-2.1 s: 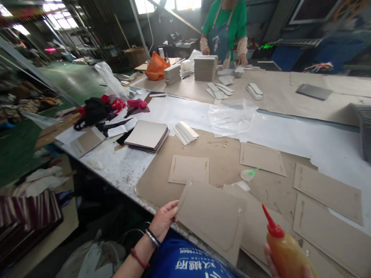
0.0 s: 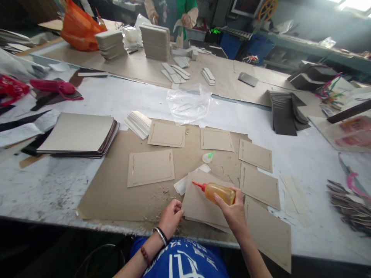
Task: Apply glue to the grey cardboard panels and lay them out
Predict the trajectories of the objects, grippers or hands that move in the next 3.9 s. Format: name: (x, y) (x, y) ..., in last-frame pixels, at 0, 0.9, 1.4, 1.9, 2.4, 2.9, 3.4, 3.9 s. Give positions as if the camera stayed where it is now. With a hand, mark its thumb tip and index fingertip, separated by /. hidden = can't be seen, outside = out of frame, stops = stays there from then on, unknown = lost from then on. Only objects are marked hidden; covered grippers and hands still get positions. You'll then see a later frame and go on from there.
glue bottle with red nozzle: (219, 194) (217, 220) (221, 229) (244, 245) (267, 259) (270, 231) (268, 219) (272, 256)
grey cardboard panel: (206, 202) (210, 199) (210, 198) (212, 200) stops
right hand: (216, 194)/(228, 189) (216, 221)/(225, 214) (220, 231)/(231, 223) (241, 244)/(254, 241) (265, 259)/(279, 257) (267, 231)/(282, 232) (265, 219)/(278, 216) (270, 258)/(282, 254)

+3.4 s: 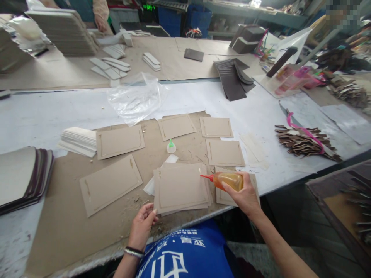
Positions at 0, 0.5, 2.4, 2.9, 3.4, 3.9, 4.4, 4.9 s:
glue bottle with red nozzle: (227, 181) (236, 211) hidden hidden (216, 197) (187, 187) (178, 183) (180, 183)
grey cardboard panel: (181, 186) (182, 186) (117, 115) (127, 116) stops
grey cardboard panel: hidden hidden (184, 171) (184, 171) (184, 171) (179, 191) stops
left hand: (158, 210)/(155, 205) (158, 210)/(154, 206) (99, 127)/(100, 127) (103, 116)/(105, 118) (103, 136)/(104, 133) (156, 207)/(155, 207) (154, 207)/(152, 210) (152, 210)/(153, 210)
right hand: (224, 183)/(235, 175) (233, 214)/(243, 204) unknown

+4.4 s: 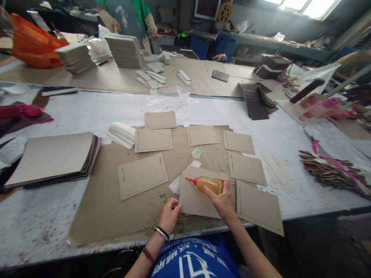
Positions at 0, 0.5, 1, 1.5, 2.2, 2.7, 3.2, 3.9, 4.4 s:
glue bottle with red nozzle: (209, 185) (211, 186) (210, 190) (213, 216) (215, 223) (236, 234) (263, 243) (255, 200) (262, 218)
left hand: (182, 204)/(179, 207) (181, 206)/(180, 207) (181, 207)/(181, 208) (180, 208)/(181, 207) (182, 210)/(182, 208) (183, 210)/(182, 208) (185, 211)/(182, 208) stops
right hand: (206, 187)/(217, 181) (209, 186)/(220, 180) (208, 192)/(218, 185) (211, 219)/(220, 208) (213, 226)/(223, 214) (234, 236)/(245, 226) (260, 244)/(273, 240) (252, 200)/(265, 198) (260, 220)/(271, 215)

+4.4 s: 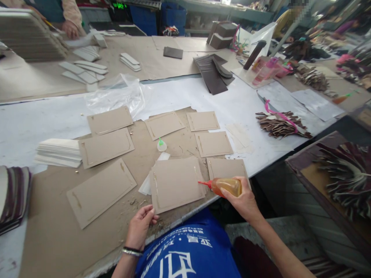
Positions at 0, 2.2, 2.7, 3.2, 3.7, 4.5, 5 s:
glue bottle with red nozzle: (225, 187) (266, 200) (194, 177) (173, 172) (178, 187) (188, 203) (216, 203)
grey cardboard panel: (177, 184) (250, 150) stops
grey cardboard panel: hidden (191, 180) (177, 183) (176, 184) (177, 176) (179, 180) (179, 181)
left hand: (156, 209)/(153, 207) (211, 138)/(212, 139) (153, 200)/(149, 202) (152, 205)/(153, 210) (154, 207)/(154, 208) stops
right hand: (223, 190)/(233, 181) (268, 195)/(258, 190) (192, 177)/(201, 170) (170, 173)/(181, 165) (174, 188)/(185, 177) (186, 206)/(196, 193) (213, 203)/(223, 195)

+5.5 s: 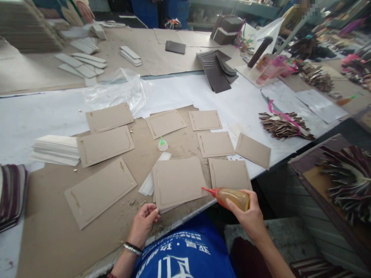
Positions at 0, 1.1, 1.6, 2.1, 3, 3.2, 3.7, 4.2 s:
glue bottle with red nozzle: (232, 198) (234, 199) (232, 202) (223, 192) (211, 177) (213, 178) (212, 181) (211, 182)
left hand: (160, 208)/(157, 208) (159, 208)/(156, 208) (151, 209)/(150, 210) (153, 207)/(157, 199) (152, 208)/(153, 198) (151, 208)/(151, 198) (153, 212)/(150, 200) (151, 214)/(153, 202)
right hand: (229, 199)/(240, 193) (232, 199)/(240, 192) (230, 199)/(230, 192) unknown

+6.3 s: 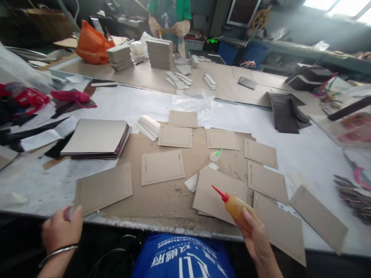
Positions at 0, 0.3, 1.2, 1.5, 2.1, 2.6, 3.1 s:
glue bottle with red nozzle: (241, 212) (232, 195) (229, 199) (229, 211) (236, 223) (263, 242) (284, 252)
grey cardboard panel: (219, 196) (219, 196) (221, 189) (221, 190) (223, 193) (226, 194) (228, 195)
left hand: (91, 207)/(90, 210) (191, 202)/(189, 198) (195, 201)/(195, 203) (194, 203)/(196, 203) (196, 204)/(195, 204) (198, 204)/(195, 204) (200, 205)/(196, 205)
right hand: (243, 208)/(244, 204) (230, 194)/(242, 191) (227, 198)/(236, 194) (229, 210)/(237, 205) (235, 223)/(244, 218) (260, 241)/(271, 237) (281, 250)/(295, 250)

